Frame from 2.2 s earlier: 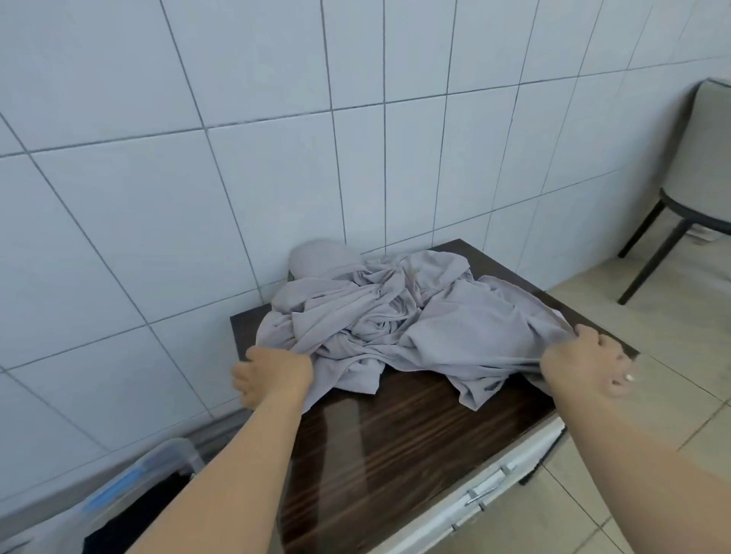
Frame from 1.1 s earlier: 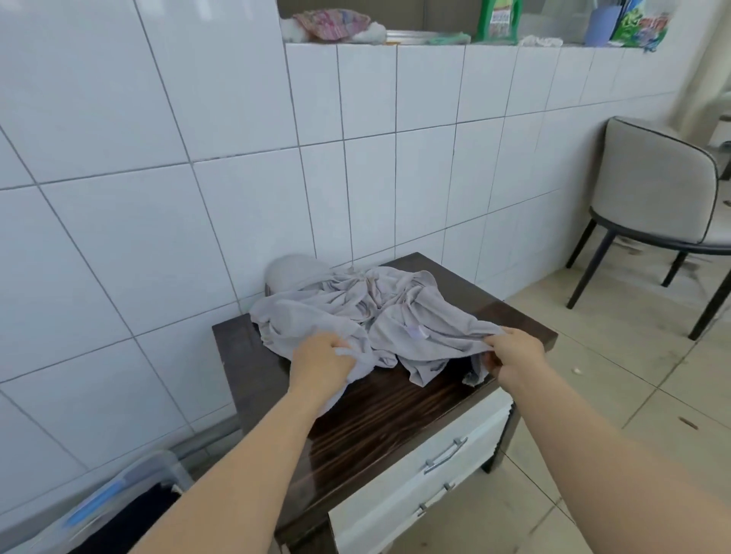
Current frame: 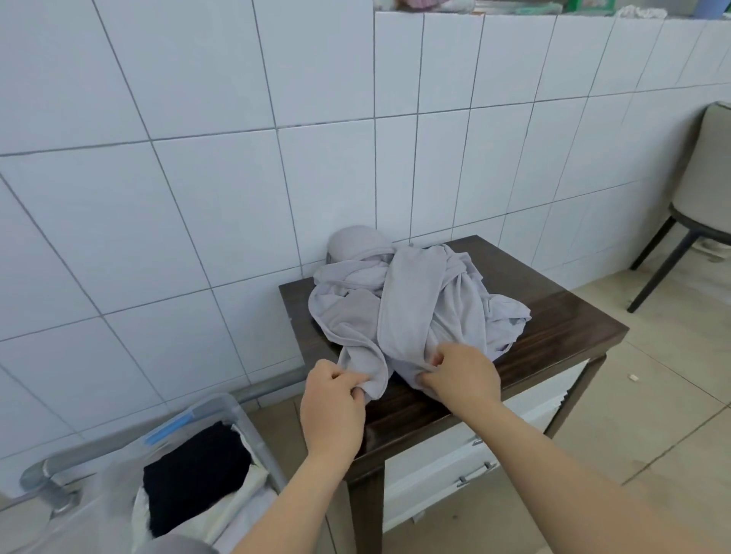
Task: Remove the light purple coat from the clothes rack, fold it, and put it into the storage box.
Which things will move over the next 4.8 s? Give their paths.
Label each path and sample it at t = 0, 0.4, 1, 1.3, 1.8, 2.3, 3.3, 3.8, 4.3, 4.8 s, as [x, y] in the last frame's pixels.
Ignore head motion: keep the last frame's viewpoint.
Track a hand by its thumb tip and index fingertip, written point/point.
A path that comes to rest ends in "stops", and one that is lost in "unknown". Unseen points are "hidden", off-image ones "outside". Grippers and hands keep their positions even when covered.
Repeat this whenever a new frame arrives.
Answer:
left hand: [357, 380]/[368, 370] [393, 392]/[403, 377] [412, 363]/[395, 352] [406, 351]/[396, 343] [386, 358]/[375, 340] [388, 360]/[370, 346] [387, 401]/[390, 362] [387, 387]/[382, 361] [399, 392]/[381, 354] [393, 360]/[360, 328]
right hand: [422, 372]/[434, 373] [415, 412]/[410, 400] [404, 395]/[412, 409] [401, 355]/[411, 363] [392, 362]/[402, 364] [395, 368]/[403, 366] [386, 374]/[396, 374] [394, 395]/[403, 384] [403, 375]/[392, 371] [401, 344]/[404, 347]

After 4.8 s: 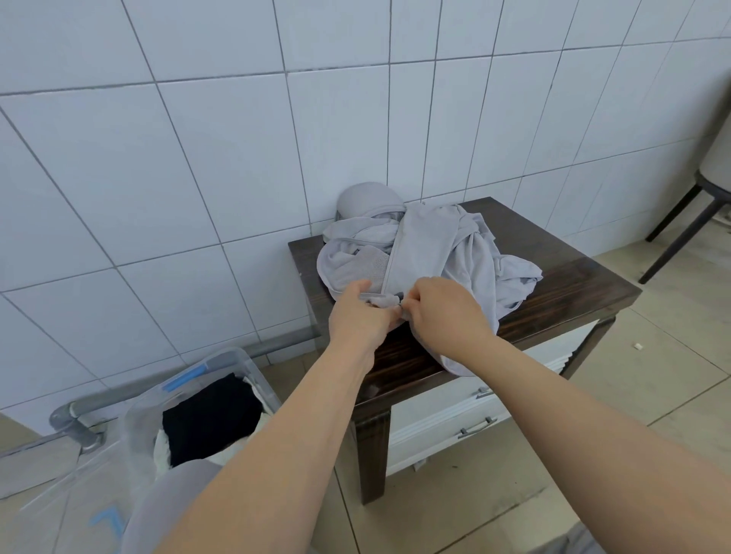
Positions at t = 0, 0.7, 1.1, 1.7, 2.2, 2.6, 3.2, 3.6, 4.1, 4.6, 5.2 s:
light purple coat: [425, 254] [432, 273] [450, 225] [438, 256] [420, 261] [427, 255] [417, 269] [419, 280] [421, 282] [422, 267] [430, 270]
left hand: [402, 310]/[369, 280] [404, 322]/[410, 289] [369, 183]/[372, 172] [353, 223]/[347, 208] [350, 271]/[350, 274] [443, 292]/[440, 287] [414, 293]/[418, 283] [382, 272]/[391, 274] [390, 294]/[391, 295] [413, 277]/[407, 293] [320, 199]/[311, 209]
right hand: [411, 295]/[413, 299] [483, 229]/[472, 224] [558, 130]/[543, 138] [541, 227]/[535, 231] [463, 258]/[463, 266] [454, 278]/[454, 281] [441, 250]/[454, 273] [452, 247]/[471, 252] [524, 267]/[519, 245] [429, 271]/[432, 281] [642, 193]/[640, 207]

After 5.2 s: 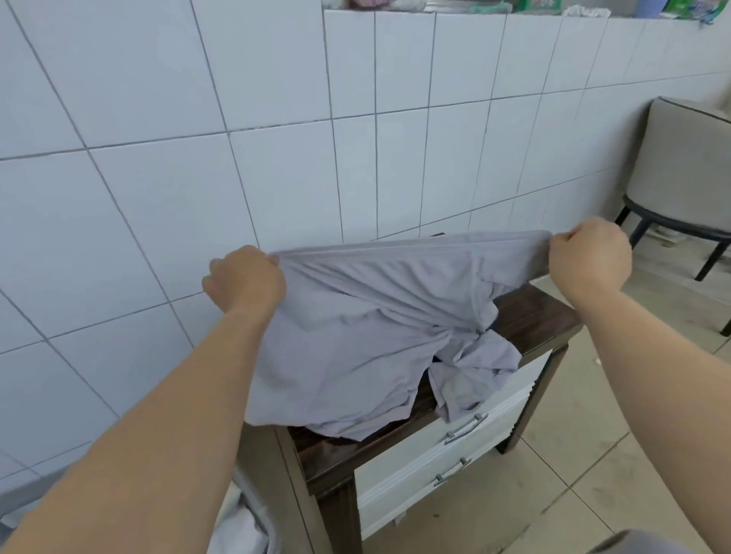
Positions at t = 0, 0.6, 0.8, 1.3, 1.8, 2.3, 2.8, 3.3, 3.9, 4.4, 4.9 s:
light purple coat: [383, 320] [410, 350] [405, 349] [402, 356] [409, 358] [411, 359] [401, 354] [418, 350] [385, 335] stops
left hand: [265, 257]/[258, 266] [439, 294]/[430, 306] [406, 288]/[401, 301] [427, 299]/[421, 317] [454, 328]/[444, 315] [442, 330]/[428, 316] [377, 338]/[386, 326] [449, 310]/[440, 309] [298, 248]/[299, 256] [373, 276]/[356, 269] [345, 231]/[340, 244]
right hand: [569, 234]/[570, 246] [479, 277]/[485, 291] [469, 272]/[474, 286] [422, 321]/[422, 319] [435, 311]/[441, 312] [451, 312]/[448, 324] [476, 274]/[475, 285] [500, 350]/[508, 354] [492, 255]/[496, 255] [423, 304]/[422, 303] [421, 298]/[429, 306]

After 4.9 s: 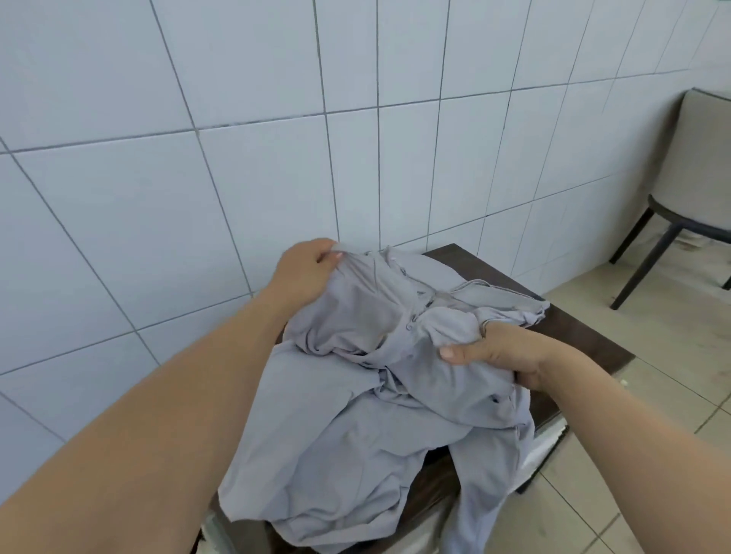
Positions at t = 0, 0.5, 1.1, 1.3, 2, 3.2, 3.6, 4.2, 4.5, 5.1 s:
light purple coat: [388, 388] [410, 353] [373, 293] [387, 306] [404, 316] [404, 394] [404, 354] [400, 369] [401, 373] [408, 390]
left hand: [338, 253]/[331, 271] [347, 210]/[330, 199] outside outside/[83, 49] [258, 143]/[258, 158] [339, 430]/[319, 445] [235, 361]/[246, 352] [250, 424]/[252, 421] [331, 450]/[302, 403] [242, 355]/[249, 348]
right hand: [435, 347]/[442, 346] [582, 146]/[578, 111] outside outside [525, 87]/[545, 56] [477, 398]/[507, 426] [560, 326]/[581, 351] [579, 395]/[569, 392] [468, 445]/[486, 377] [491, 420]/[483, 369]

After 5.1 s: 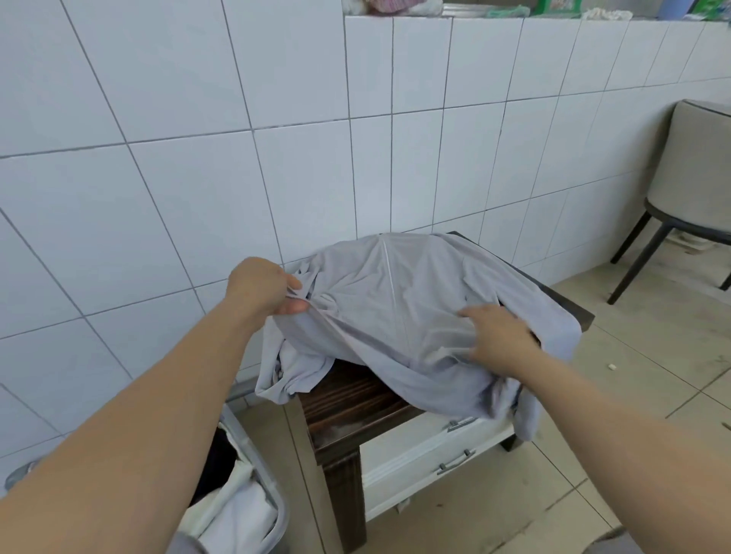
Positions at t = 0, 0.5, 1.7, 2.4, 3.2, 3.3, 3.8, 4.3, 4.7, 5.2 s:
light purple coat: [405, 318] [404, 297] [397, 311] [397, 293] [401, 322] [402, 319] [394, 307] [415, 280] [411, 300] [401, 332]
left hand: [290, 283]/[294, 282] [282, 238]/[279, 228] [212, 260]/[243, 242] [288, 282]/[282, 297] [286, 353]/[266, 370] [252, 359]/[257, 374] [226, 313]/[238, 318] [228, 281]/[241, 263] [234, 248]/[231, 268] [296, 319]/[316, 320]
right hand: [466, 344]/[464, 311] [437, 345]/[428, 338] [412, 360]/[408, 357] [520, 276]/[515, 285] [510, 357]/[506, 356] [526, 383]/[525, 380] [558, 322]/[541, 320] [610, 253]/[577, 227] [602, 255]/[571, 241] [525, 340]/[529, 339]

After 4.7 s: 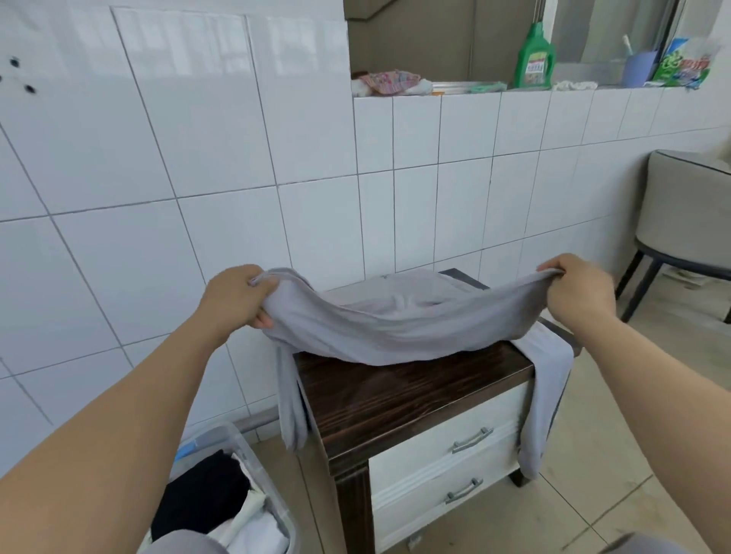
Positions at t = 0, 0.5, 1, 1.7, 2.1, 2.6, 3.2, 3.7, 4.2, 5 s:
light purple coat: [411, 320] [403, 348] [399, 367] [402, 371] [406, 363] [404, 359] [402, 363] [403, 351] [414, 359] [403, 363]
left hand: [267, 278]/[264, 294] [315, 337]/[332, 337] [314, 379]/[315, 375] [319, 388]/[311, 387] [293, 332]/[304, 362] [259, 327]/[235, 326] [151, 274]/[139, 270] [396, 213]/[388, 203] [383, 305]/[376, 293] [381, 317]/[367, 298]
right hand: [568, 280]/[544, 270] [512, 356]/[515, 354] [377, 347]/[385, 321] [361, 382]/[368, 348] [341, 338]/[353, 319] [339, 337]/[350, 317] [338, 329]/[351, 307] [369, 281]/[391, 274] [442, 294]/[443, 297] [503, 306]/[496, 311]

